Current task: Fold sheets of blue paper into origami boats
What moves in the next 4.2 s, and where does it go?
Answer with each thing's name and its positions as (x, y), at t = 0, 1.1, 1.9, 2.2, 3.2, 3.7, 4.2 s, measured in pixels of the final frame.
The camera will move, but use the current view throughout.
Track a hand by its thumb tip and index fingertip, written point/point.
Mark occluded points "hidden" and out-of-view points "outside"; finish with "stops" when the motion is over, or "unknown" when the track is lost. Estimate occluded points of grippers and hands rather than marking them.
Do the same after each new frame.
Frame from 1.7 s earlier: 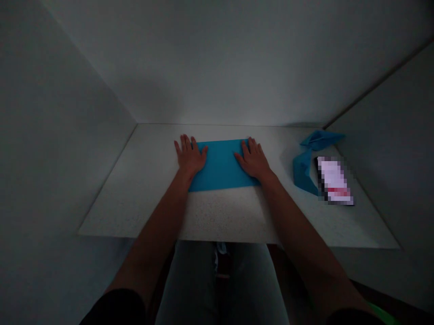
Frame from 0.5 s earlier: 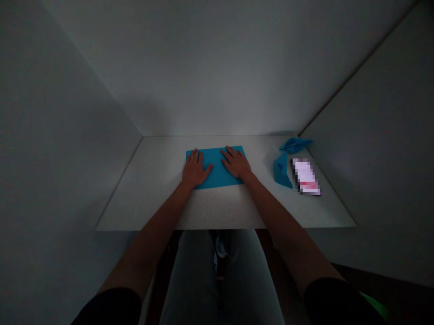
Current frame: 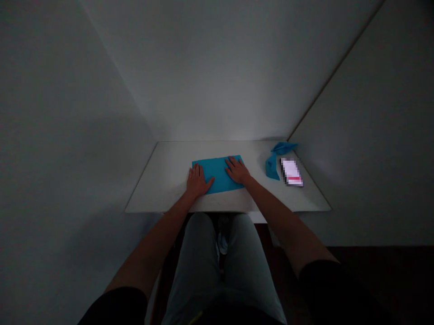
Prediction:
left hand: (212, 177)/(200, 166) (213, 182)/(204, 170) (216, 184)/(204, 169) (217, 184)/(205, 170) (206, 178)/(199, 166) (198, 171)/(198, 171) (196, 170)/(195, 172)
right hand: (226, 169)/(226, 160) (228, 184)/(230, 172) (228, 184)/(230, 171) (227, 184)/(230, 171) (227, 184)/(230, 170) (236, 176)/(241, 166) (245, 172)/(245, 170)

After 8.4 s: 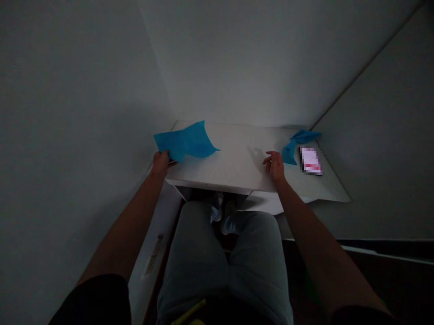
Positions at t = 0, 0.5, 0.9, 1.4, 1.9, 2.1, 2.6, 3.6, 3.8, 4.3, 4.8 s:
flat blue paper sheet: (186, 143) (184, 154) (175, 152) stops
blue origami boat paper: (289, 153) (289, 153) (289, 153) (289, 154) (237, 157) (235, 159) (242, 162) (243, 168) (239, 169) stops
left hand: (170, 148)/(170, 148) (192, 165)/(188, 156) (189, 159)/(181, 153) (190, 157)/(187, 155) (209, 161)/(203, 152) (232, 160)/(223, 151) (243, 169)/(234, 148) (237, 167)/(241, 161) (239, 165)/(237, 161) (233, 158)/(233, 159) (228, 153)/(228, 158)
right hand: (274, 151)/(267, 154) (268, 152)/(265, 154) (259, 162)/(260, 157) (285, 167)/(282, 164) (249, 171)/(244, 159) (244, 174)/(241, 164) (237, 181)/(237, 175) (247, 165)/(247, 165) (245, 168)/(245, 166) (243, 170)/(244, 165) (249, 166)/(247, 162)

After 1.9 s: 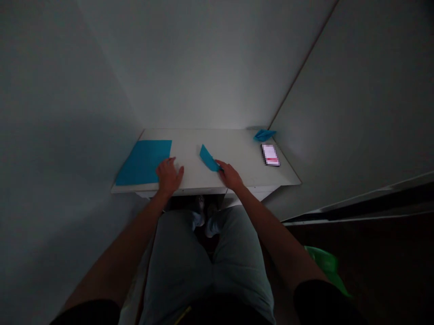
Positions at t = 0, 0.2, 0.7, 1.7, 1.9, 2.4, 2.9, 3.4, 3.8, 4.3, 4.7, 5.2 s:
blue origami boat paper: (209, 160) (207, 161) (213, 164) (216, 169) (211, 171) (210, 171) (210, 169) (217, 164) (210, 166) (216, 161) stops
left hand: (181, 167)/(174, 158) (204, 164)/(196, 156) (215, 170)/(205, 151) (210, 169)/(213, 163) (212, 167)/(210, 163) (205, 161)/(205, 162) (199, 157)/(200, 162) (212, 168)/(210, 167) (202, 161)/(204, 160) (203, 164)/(204, 164) (211, 167)/(209, 169) (209, 169)/(211, 170)
right hand: (221, 171)/(216, 161) (217, 174)/(213, 166) (211, 182)/(211, 177) (219, 166)/(219, 166) (217, 169)/(217, 167) (215, 171)/(216, 166) (220, 166)/(219, 163) (225, 161)/(226, 156) (214, 174)/(216, 168) (225, 159)/(227, 162) (225, 160)/(227, 162) (224, 162)/(225, 160)

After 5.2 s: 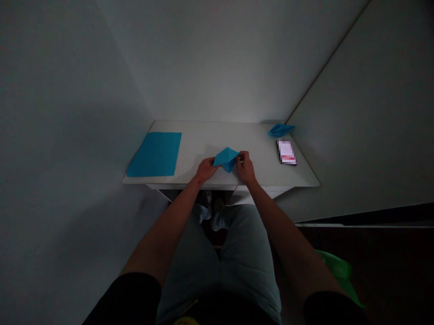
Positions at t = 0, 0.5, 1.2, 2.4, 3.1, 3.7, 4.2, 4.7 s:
blue origami boat paper: (226, 159) (222, 157) (223, 158) (233, 161) (238, 157) (234, 158) (241, 151) (228, 153)
left hand: (219, 165)/(221, 165) (213, 158)/(211, 165) (214, 153)/(216, 158) (215, 152)/(214, 161) (215, 152)/(214, 161) (219, 154)/(216, 155) (223, 161)/(221, 163) (202, 154)/(198, 159)
right hand: (235, 158)/(237, 156) (233, 164)/(232, 159) (235, 161)/(235, 159) (252, 141)/(253, 148) (259, 144)/(262, 147) (246, 161)/(247, 163) (258, 156)/(256, 153) (254, 157)/(256, 158)

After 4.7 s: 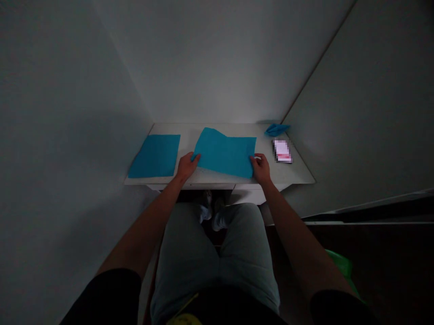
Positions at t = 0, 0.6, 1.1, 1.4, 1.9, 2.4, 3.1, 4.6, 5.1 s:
blue origami boat paper: (225, 153) (220, 161) (221, 163) (221, 162) (220, 162) (203, 155) (159, 155) (163, 155) (163, 155)
blue origami boat paper: (277, 130) (277, 130) (277, 130) (277, 130) (277, 130) (277, 130) (277, 130) (263, 129) (212, 161)
left hand: (200, 155)/(197, 160) (222, 168)/(216, 155) (214, 153)/(210, 144) (212, 150)/(207, 142) (205, 151)/(196, 147) (180, 144)/(180, 143) (147, 173)/(135, 172) (184, 167)/(173, 154) (204, 166)/(198, 153)
right hand: (250, 157)/(252, 158) (234, 168)/(236, 158) (229, 173)/(232, 162) (229, 174)/(232, 163) (229, 174)/(233, 162) (233, 168)/(238, 155) (233, 167)/(239, 156) (250, 141)/(250, 136) (221, 167)/(224, 171)

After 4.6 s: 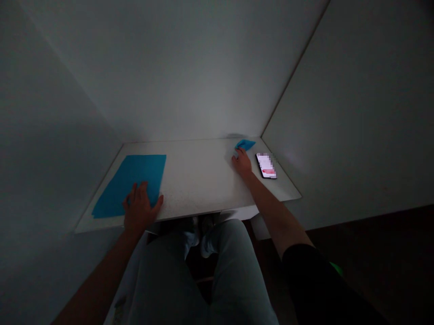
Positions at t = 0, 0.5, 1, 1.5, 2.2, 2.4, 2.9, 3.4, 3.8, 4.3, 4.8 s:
blue origami boat paper: (245, 145) (192, 190) (192, 195) (197, 198) (189, 200) (189, 201) (190, 200) (193, 195) (193, 193) (191, 195) (189, 190)
left hand: (160, 196)/(146, 181) (185, 193)/(177, 178) (194, 191)/(193, 185) (194, 188)/(196, 190) (196, 187)/(192, 185) (193, 186)/(192, 185) (189, 185)/(190, 186) (186, 184)/(187, 186) (182, 183)/(185, 184) (175, 178)/(178, 183) (192, 185)/(187, 185)
right hand: (233, 157)/(233, 151) (204, 192)/(208, 195) (204, 188)/(205, 183) (204, 192)/(203, 185) (201, 197)/(198, 192) (200, 198)/(198, 193) (199, 198)/(198, 194) (199, 192)/(200, 184) (200, 193)/(200, 182) (201, 193)/(200, 183) (199, 196)/(198, 178)

